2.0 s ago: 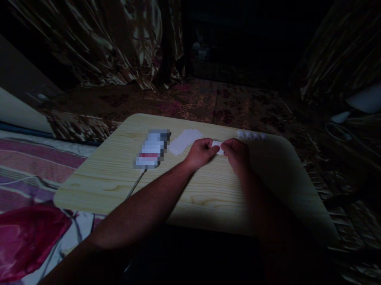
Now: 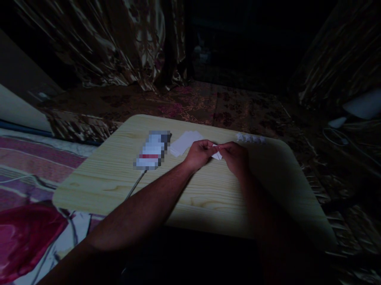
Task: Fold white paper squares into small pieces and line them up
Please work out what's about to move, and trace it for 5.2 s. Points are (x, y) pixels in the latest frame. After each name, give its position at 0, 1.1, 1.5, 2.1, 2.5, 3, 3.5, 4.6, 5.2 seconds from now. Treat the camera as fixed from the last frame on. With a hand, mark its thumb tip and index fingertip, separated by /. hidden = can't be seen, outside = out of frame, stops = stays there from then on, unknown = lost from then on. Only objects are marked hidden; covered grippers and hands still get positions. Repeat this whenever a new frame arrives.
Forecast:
right hand: (221, 148)/(218, 147) (222, 148)/(222, 151) (222, 149)/(222, 152) (221, 146)/(223, 152) (219, 150)/(221, 154) (216, 152)/(220, 149) (219, 150)/(221, 146) (219, 149)/(221, 150) (220, 148)/(221, 150)

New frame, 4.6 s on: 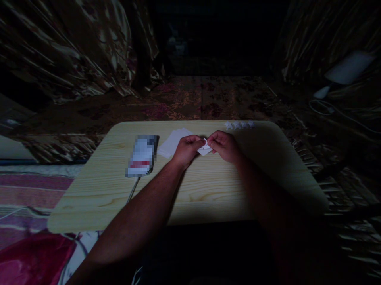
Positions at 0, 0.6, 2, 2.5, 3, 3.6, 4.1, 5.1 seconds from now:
left hand: (207, 141)/(203, 145) (206, 143)/(203, 145) (205, 145)/(202, 147) (206, 148)/(202, 149) (208, 149)/(204, 150) stops

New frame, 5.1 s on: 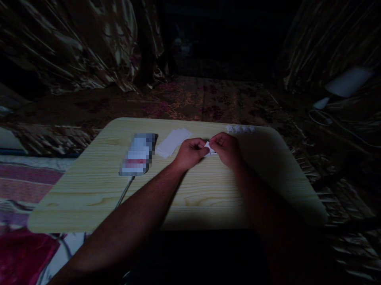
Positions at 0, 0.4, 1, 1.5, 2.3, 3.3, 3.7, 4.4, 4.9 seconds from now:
left hand: (210, 151)/(207, 151) (210, 151)/(207, 151) (210, 151)/(206, 151) (209, 146)/(206, 146) (205, 141)/(203, 143) (207, 142)/(204, 144) (207, 141)/(204, 144) (205, 141)/(204, 145) (208, 145)/(206, 146)

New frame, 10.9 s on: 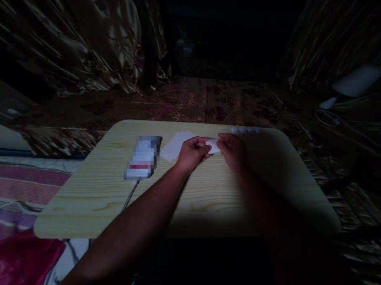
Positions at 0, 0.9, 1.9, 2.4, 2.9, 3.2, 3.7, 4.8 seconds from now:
small folded white paper: (213, 146) (210, 143) (208, 142) (208, 143) (208, 141) (208, 141) (208, 141) (210, 138)
right hand: (218, 141)/(218, 136) (215, 145)/(216, 144) (215, 147)/(210, 150) (214, 148)/(210, 150) (215, 143)/(215, 148) (212, 146)/(214, 149) (213, 147)/(212, 149) (215, 146)/(215, 150)

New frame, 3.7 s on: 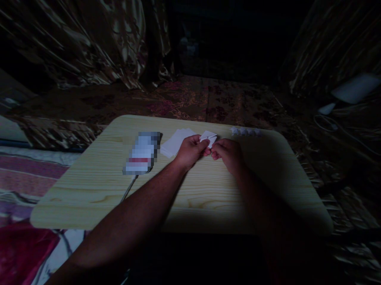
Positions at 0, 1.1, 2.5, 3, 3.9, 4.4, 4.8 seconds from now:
left hand: (213, 141)/(209, 144) (215, 147)/(211, 148) (214, 149)/(210, 151) (215, 150)/(210, 152) stops

